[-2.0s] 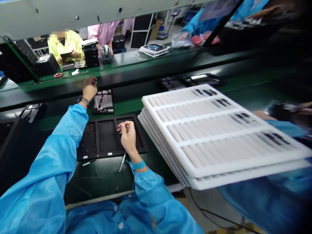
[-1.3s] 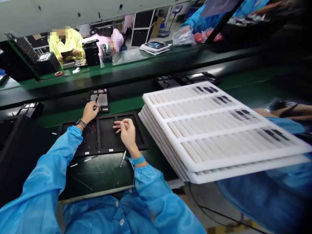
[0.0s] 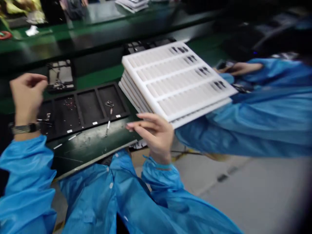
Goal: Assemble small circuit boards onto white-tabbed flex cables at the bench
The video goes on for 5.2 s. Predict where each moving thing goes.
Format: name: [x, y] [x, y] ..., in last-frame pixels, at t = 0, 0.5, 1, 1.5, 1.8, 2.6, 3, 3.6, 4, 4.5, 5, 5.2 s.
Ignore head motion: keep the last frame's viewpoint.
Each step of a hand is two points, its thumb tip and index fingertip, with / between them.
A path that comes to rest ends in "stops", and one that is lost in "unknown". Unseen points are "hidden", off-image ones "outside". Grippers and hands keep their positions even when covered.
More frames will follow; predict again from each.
white-tabbed flex cable with circuit board: [109, 120] [109, 120] [109, 120] [109, 120] [112, 124] [73, 144] [69, 153] [70, 152] [69, 152] [69, 146] [68, 106] [85, 60]
right hand: [137, 127]/[139, 121] [145, 142]/[146, 144] [140, 143]/[142, 142] [148, 142]/[147, 141] [141, 144]/[139, 144] [90, 126]/[86, 120] [86, 127]/[88, 123] [89, 128]/[88, 131] [97, 138]/[91, 140] [105, 139]/[102, 140] [130, 137]/[131, 137] [146, 144]/[147, 145]

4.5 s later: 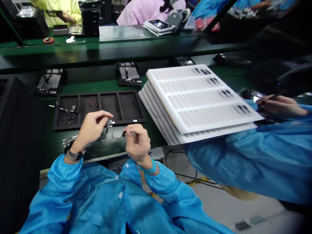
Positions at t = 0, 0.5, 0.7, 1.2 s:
white-tabbed flex cable with circuit board: [109, 125] [110, 96] [119, 67] [125, 79]
left hand: [109, 118]/[114, 119] [113, 91]/[114, 87] [118, 61]/[120, 57] [121, 78]/[121, 77]
right hand: [127, 132]/[126, 132] [148, 137]/[149, 139] [161, 150]/[161, 151] [166, 158]/[166, 162]

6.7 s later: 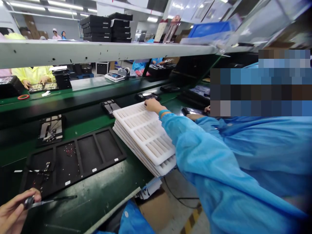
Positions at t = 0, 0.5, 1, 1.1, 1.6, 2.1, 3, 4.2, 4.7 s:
white-tabbed flex cable with circuit board: hidden hidden [30, 199] [25, 189] [51, 164] [71, 160] [76, 159] [71, 178] [76, 179]
small black circuit board: hidden hidden [141, 111] [127, 132] [72, 165] [73, 164] [74, 166] hidden hidden
right hand: [146, 107]/[145, 104] [147, 107]/[144, 105] [141, 113]/[142, 106] [127, 136]/[123, 127] [69, 167]/[74, 164] [73, 165]/[75, 165] [72, 167]/[76, 169] [75, 162]/[80, 163] [74, 168]/[77, 169]

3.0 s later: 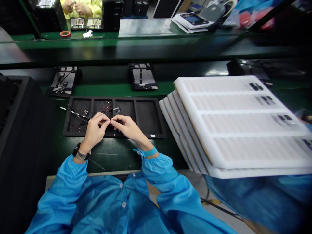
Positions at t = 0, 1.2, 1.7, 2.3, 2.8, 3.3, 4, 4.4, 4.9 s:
white-tabbed flex cable with circuit board: [112, 116] [106, 131] [109, 134] [109, 135] [108, 137] [104, 128] [98, 118] [99, 65] [93, 81]
left hand: [110, 121]/[111, 123] [105, 118]/[103, 111] [111, 122]/[109, 119] [114, 124]/[109, 121] [112, 125]/[109, 122] [116, 117]/[110, 115] [117, 109]/[112, 106] [106, 48]/[105, 44] [97, 78]/[99, 78]
right hand: [109, 122]/[111, 125] [114, 118]/[116, 121] [111, 123]/[113, 126] [110, 124]/[113, 126] [109, 127]/[112, 127] [118, 122]/[115, 120] [121, 117]/[117, 113] [127, 110]/[124, 108] [124, 111]/[123, 110]

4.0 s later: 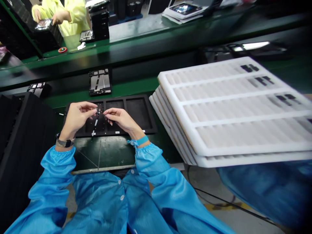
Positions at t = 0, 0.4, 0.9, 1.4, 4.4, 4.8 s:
white-tabbed flex cable with circuit board: [97, 121] [93, 73] [90, 88] [64, 97] stops
left hand: [100, 111]/[97, 108] [89, 61]/[88, 58] [86, 86]/[89, 85] [65, 192]/[68, 187] [65, 198]/[66, 201] unknown
right hand: [105, 117]/[104, 114] [113, 111]/[112, 109] [111, 112]/[112, 111] [102, 174]/[95, 161] unknown

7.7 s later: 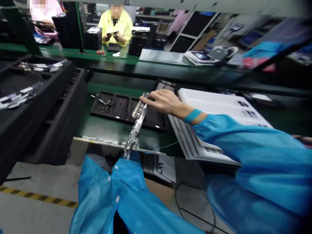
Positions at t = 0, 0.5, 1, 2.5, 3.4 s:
white-tabbed flex cable with circuit board: [102, 101] [102, 101] [102, 101] [102, 101] [142, 83]
right hand: [146, 103]/[139, 100] [143, 106]/[137, 102] [147, 98]/[144, 94] [152, 101]/[149, 100] [156, 100]/[155, 95]

